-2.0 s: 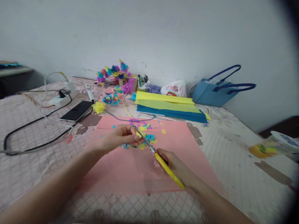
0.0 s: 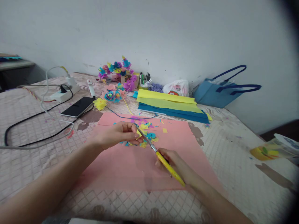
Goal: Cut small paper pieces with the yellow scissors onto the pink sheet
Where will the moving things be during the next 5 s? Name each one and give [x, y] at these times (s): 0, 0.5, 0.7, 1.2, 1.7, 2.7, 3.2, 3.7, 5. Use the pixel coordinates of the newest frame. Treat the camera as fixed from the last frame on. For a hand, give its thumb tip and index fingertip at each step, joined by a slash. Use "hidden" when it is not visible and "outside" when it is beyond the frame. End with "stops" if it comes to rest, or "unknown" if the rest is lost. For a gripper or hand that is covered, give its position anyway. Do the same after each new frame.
yellow-handled scissors: [158, 154] [161, 146] [158, 152] [158, 155] [158, 154] [161, 143] [161, 142] [164, 139] [165, 139]
small yellow paper piece: [139, 133] [147, 149] [142, 137] [140, 136] [140, 136] [151, 159] [151, 159] [152, 153] [153, 152]
left hand: [141, 136]/[136, 137] [148, 152]/[144, 151] [143, 142]/[139, 142] [141, 140]/[137, 139] [141, 139]/[137, 139] [153, 164]/[149, 165] [153, 165]/[149, 165] [154, 159]/[151, 151] [154, 150]/[152, 147]
right hand: [153, 162]/[160, 164] [160, 152]/[158, 158] [155, 160]/[160, 164] [153, 166]/[163, 166] [152, 164]/[164, 165] [151, 159]/[154, 155] [152, 159]/[155, 155] [154, 151]/[157, 147] [156, 145]/[158, 146]

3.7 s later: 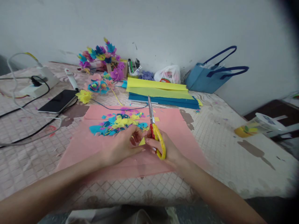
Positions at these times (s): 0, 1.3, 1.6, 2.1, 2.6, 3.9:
small yellow paper piece: [143, 142] [143, 141] [142, 138] [142, 140] [142, 141] [129, 110]
left hand: [145, 148]/[141, 140] [144, 139]/[142, 137] [143, 137]/[141, 134] [145, 140]/[141, 142] [146, 141]/[141, 143] [131, 109]/[126, 113]
right hand: [144, 140]/[148, 136] [146, 134]/[149, 135] [140, 142]/[147, 138] [144, 138]/[150, 135] [143, 137]/[150, 136] [143, 134]/[149, 137]

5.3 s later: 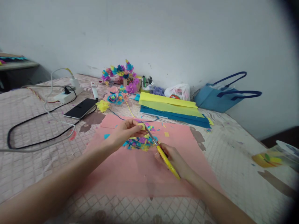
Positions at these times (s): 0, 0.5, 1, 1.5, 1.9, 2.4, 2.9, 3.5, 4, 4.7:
yellow-handled scissors: [159, 147] [159, 147] [159, 148] [159, 148] [159, 148] [159, 148] [159, 148] [159, 148] [164, 142] [164, 141]
small yellow paper piece: [142, 126] [141, 127] [141, 127] [141, 126] [141, 126] [141, 128] [140, 128] [140, 128] [145, 135] [150, 144]
left hand: [146, 126]/[140, 128] [145, 128]/[139, 129] [144, 126]/[140, 128] [142, 125]/[139, 127] [142, 125]/[138, 127] [143, 127]/[138, 128] [143, 127]/[137, 128] [143, 127]/[137, 128] [147, 133]/[142, 135] [152, 143]/[148, 144]
right hand: [157, 155]/[161, 157] [159, 157]/[160, 158] [159, 156]/[160, 158] [159, 156]/[159, 158] [158, 156]/[162, 159] [158, 154]/[161, 158] [159, 155]/[160, 158] [158, 154]/[160, 158] [155, 148]/[160, 152] [155, 149]/[157, 151]

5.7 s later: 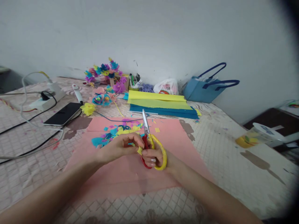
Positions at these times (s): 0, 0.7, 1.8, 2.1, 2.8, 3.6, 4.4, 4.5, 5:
yellow-handled scissors: [149, 138] [153, 134] [145, 146] [145, 146] [146, 145] stops
small yellow paper piece: [140, 151] [141, 144] [126, 123] [127, 124] [127, 124] [126, 124] [125, 126] stops
left hand: [141, 150]/[142, 147] [144, 144]/[140, 146] [127, 123]/[124, 128] [127, 123]/[125, 128] [127, 123]/[125, 128] [127, 122]/[123, 126] [127, 126]/[122, 127] stops
right hand: [142, 153]/[144, 150] [142, 142]/[148, 142] [141, 155]/[145, 155] [141, 154]/[145, 154] [144, 154]/[146, 155] [146, 153]/[146, 155] [145, 158]/[150, 158] [146, 158]/[150, 158] [147, 155]/[149, 157]

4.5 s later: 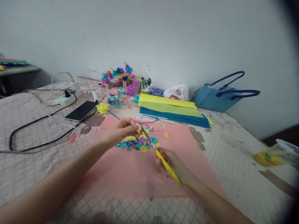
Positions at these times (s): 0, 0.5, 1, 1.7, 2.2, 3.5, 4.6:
yellow-handled scissors: [157, 151] [157, 151] [157, 150] [157, 148] [156, 149] [159, 147] [167, 135]
left hand: [141, 127]/[135, 129] [141, 127]/[135, 130] [141, 128]/[135, 129] [142, 128]/[138, 129] [141, 128]/[138, 129] [139, 124]/[135, 126] [130, 124]/[130, 124]
right hand: [156, 162]/[159, 162] [157, 159]/[159, 162] [155, 155]/[160, 159] [153, 153]/[157, 159] [150, 157]/[156, 159] [153, 154]/[159, 156] [161, 139]/[166, 147]

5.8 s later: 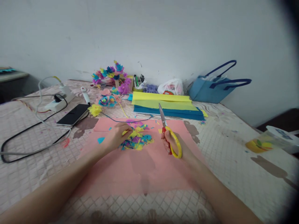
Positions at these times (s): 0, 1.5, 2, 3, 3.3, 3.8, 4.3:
yellow-handled scissors: [167, 129] [164, 131] [167, 130] [163, 133] [160, 134] stops
small yellow paper square: [160, 131] hidden [150, 140] [148, 146] [148, 147] [148, 149] [145, 141]
left hand: [132, 131]/[134, 133] [139, 130]/[142, 128] [144, 138]/[151, 133] [149, 145]/[148, 141] [149, 145]/[147, 141] [148, 140]/[148, 144] [146, 140]/[142, 144]
right hand: [166, 130]/[162, 138] [161, 132]/[159, 141] [153, 141]/[158, 140] [153, 141]/[156, 143] [150, 148]/[154, 145] [151, 145]/[156, 145] [156, 137]/[155, 146]

